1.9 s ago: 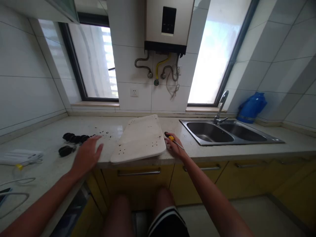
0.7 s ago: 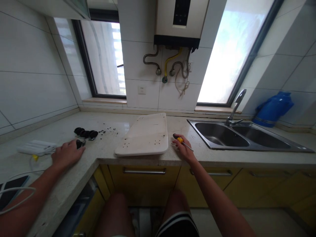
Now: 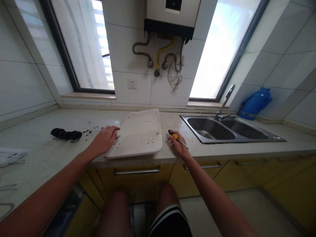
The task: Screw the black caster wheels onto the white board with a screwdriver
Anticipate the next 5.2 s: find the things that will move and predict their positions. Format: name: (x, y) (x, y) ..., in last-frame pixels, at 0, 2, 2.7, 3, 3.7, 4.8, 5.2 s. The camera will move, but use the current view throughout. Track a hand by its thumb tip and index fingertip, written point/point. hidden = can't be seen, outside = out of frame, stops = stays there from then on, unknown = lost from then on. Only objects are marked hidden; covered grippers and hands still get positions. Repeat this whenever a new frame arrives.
white board with holes: (138, 133) (159, 128) (151, 136) (149, 137) stops
yellow and black screwdriver: (176, 137) (196, 139) (185, 127) (185, 129) (191, 131) stops
black caster wheel: (116, 136) (128, 122) (101, 155) (96, 157) (116, 115) (119, 118) (119, 118)
left hand: (117, 131)/(119, 130) (134, 117)/(131, 119) (107, 147)/(108, 148) (103, 148)/(104, 150) (124, 117)/(121, 114) (123, 120)/(124, 113) (123, 120)/(124, 114)
right hand: (169, 136)/(170, 133) (190, 134)/(192, 134) (179, 126)/(183, 124) (180, 127)/(182, 126) (188, 126)/(186, 128) (184, 126)/(185, 129) (184, 126)/(185, 129)

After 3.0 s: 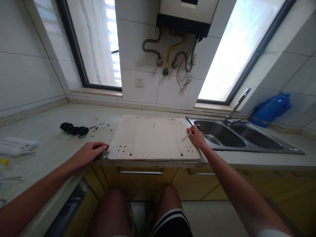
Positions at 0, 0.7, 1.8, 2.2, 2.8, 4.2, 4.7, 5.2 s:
yellow and black screwdriver: (191, 132) (199, 135) (197, 135) (197, 135) (196, 135) (197, 135) stops
black caster wheel: (101, 155) (122, 111) (125, 114) (125, 114) (125, 114) stops
left hand: (108, 147)/(109, 148) (130, 116)/(127, 112) (128, 119)/(130, 112) (129, 119)/(130, 113) (128, 121)/(130, 113) (112, 132)/(109, 131) (111, 129)/(111, 129) (115, 127)/(114, 127)
right hand: (186, 130)/(189, 128) (195, 129)/(193, 131) (191, 130)/(191, 132) stops

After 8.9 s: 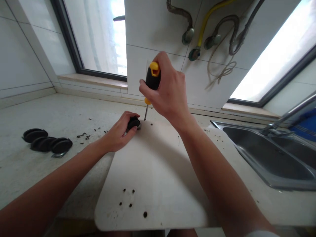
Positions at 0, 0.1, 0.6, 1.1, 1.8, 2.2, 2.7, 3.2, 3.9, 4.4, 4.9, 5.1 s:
yellow and black screwdriver: (150, 90) (150, 90) (148, 94) (150, 92) (146, 95) (145, 97) (145, 98) (145, 100) stops
small dark screw: (145, 119) (144, 120) (141, 127) stops
right hand: (144, 81)/(150, 72) (143, 82)/(151, 74) (143, 85)/(151, 79) (144, 83)/(151, 78) (136, 83)/(142, 82) (140, 80)/(140, 85) (140, 81)/(133, 80) (135, 81)/(132, 82) (140, 81)/(142, 82) (140, 81)/(143, 86) (140, 96)/(138, 88) (140, 90)/(147, 84)

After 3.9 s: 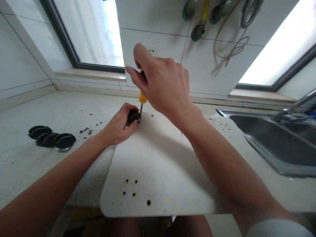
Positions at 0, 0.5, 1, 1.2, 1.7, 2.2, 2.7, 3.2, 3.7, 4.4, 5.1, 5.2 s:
yellow and black screwdriver: (143, 90) (145, 87) (145, 86) (143, 88) (143, 84) (145, 86) (143, 88) (143, 88) (154, 69) (151, 77) (153, 69) (157, 59)
left hand: (136, 122)/(139, 112) (136, 122)/(139, 111) (136, 121)/(138, 111) (136, 121)/(138, 111) (136, 121)/(139, 111) (136, 121)/(138, 111) (136, 121)/(138, 111) (136, 121)/(138, 111) (138, 116)/(139, 112) (109, 109)/(105, 111) (105, 120)/(103, 122) (110, 113)/(108, 115)
right hand: (131, 64)/(135, 67) (132, 64)/(137, 71) (134, 82)/(131, 73) (134, 77)/(141, 69) (134, 75)/(134, 69) (133, 81)/(133, 72) (133, 77)/(141, 68) (134, 79)/(128, 70) (140, 38)/(149, 40) (137, 53)/(147, 50) (136, 37)/(150, 45) (148, 16)/(161, 34)

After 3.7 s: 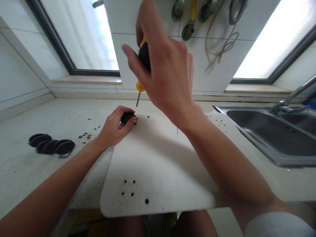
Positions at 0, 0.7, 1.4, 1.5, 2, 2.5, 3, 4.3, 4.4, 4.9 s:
yellow and black screwdriver: (143, 72) (141, 80) (139, 74) (141, 64) (138, 56) (134, 56) (132, 57) (146, 36) (150, 44) (140, 82)
small dark screw: hidden hidden hidden (105, 118) (111, 99) (110, 97) (106, 95) (116, 82) (131, 89) (133, 123)
left hand: (133, 118)/(134, 114) (106, 113)/(102, 115) (103, 124)/(101, 126) (107, 116)/(106, 119) (111, 100)/(108, 98) (110, 99)/(108, 96) (108, 98)/(106, 94) (116, 95)/(122, 98) (133, 113)/(131, 108) (135, 121)/(133, 112)
right hand: (124, 45)/(135, 46) (124, 60)/(134, 55) (119, 45)/(134, 52) (127, 27)/(142, 42) (136, 14)/(149, 31) (130, 17)/(145, 34) (125, 13)/(140, 34) (148, 16)/(158, 3) (147, 34)/(153, 12) (135, 73)/(140, 66)

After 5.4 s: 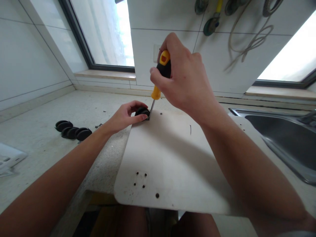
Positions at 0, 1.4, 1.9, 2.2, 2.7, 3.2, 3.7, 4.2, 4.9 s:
yellow and black screwdriver: (160, 81) (159, 89) (153, 90) (150, 91) (151, 95) (152, 92) (150, 93) (154, 93) (153, 98)
small dark screw: (149, 118) (148, 118) (143, 119) (140, 120) stops
right hand: (156, 70)/(161, 63) (148, 71)/(160, 76) (142, 80)/(147, 76) (140, 71)/(149, 74) (140, 75)/(143, 78) (143, 75)/(152, 81) (142, 82)/(147, 81) (144, 86)/(148, 81) (144, 91)/(157, 87)

